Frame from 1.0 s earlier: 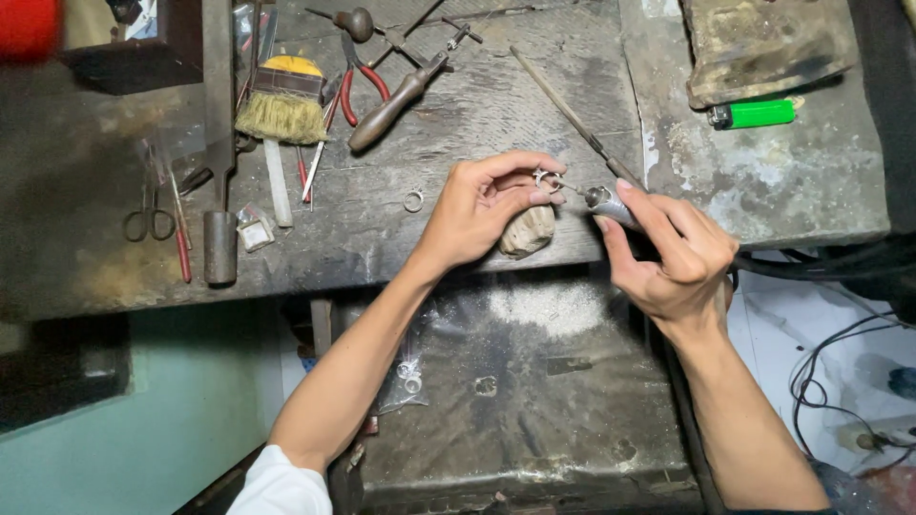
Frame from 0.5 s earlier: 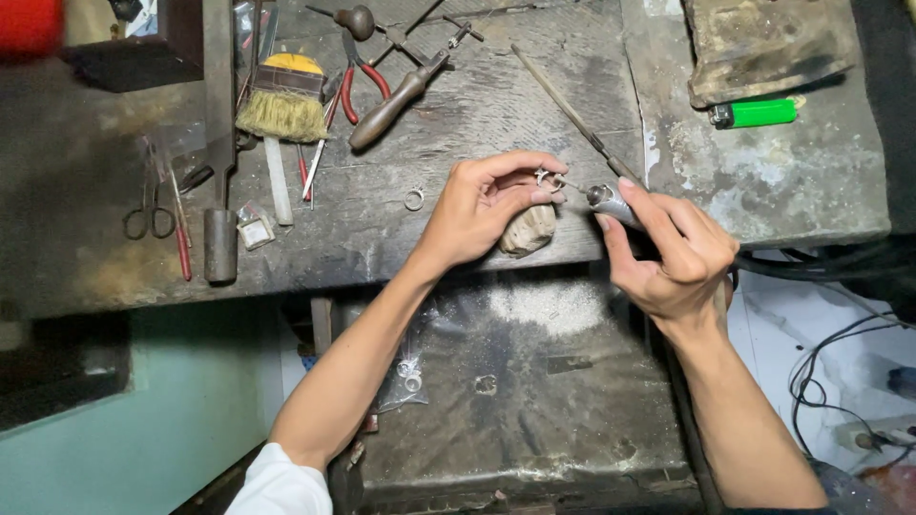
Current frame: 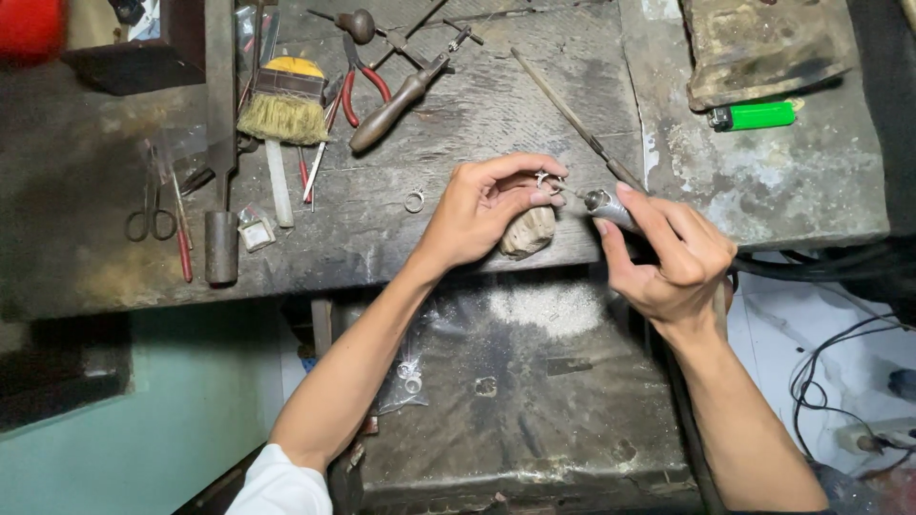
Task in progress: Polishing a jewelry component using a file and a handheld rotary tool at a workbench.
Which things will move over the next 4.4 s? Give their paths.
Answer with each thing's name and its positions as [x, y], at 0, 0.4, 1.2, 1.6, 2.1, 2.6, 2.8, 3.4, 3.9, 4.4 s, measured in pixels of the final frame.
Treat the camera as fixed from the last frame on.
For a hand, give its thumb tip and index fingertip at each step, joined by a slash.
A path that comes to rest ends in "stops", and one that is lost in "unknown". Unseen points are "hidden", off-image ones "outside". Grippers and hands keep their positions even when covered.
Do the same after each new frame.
left hand: [550, 196]/[561, 169] [550, 193]/[561, 167] [546, 196]/[537, 176] [544, 197]/[534, 177] [548, 191]/[550, 158] [530, 176]/[527, 127] [529, 178]/[534, 155] [538, 185]/[549, 169] stops
right hand: [606, 212]/[621, 189] [604, 214]/[620, 191] [599, 216]/[615, 192] [597, 219]/[613, 195] [613, 214]/[631, 187] [610, 213]/[627, 184] [611, 215]/[626, 186] [597, 226]/[598, 200] [594, 220]/[593, 195] [595, 217]/[596, 191]

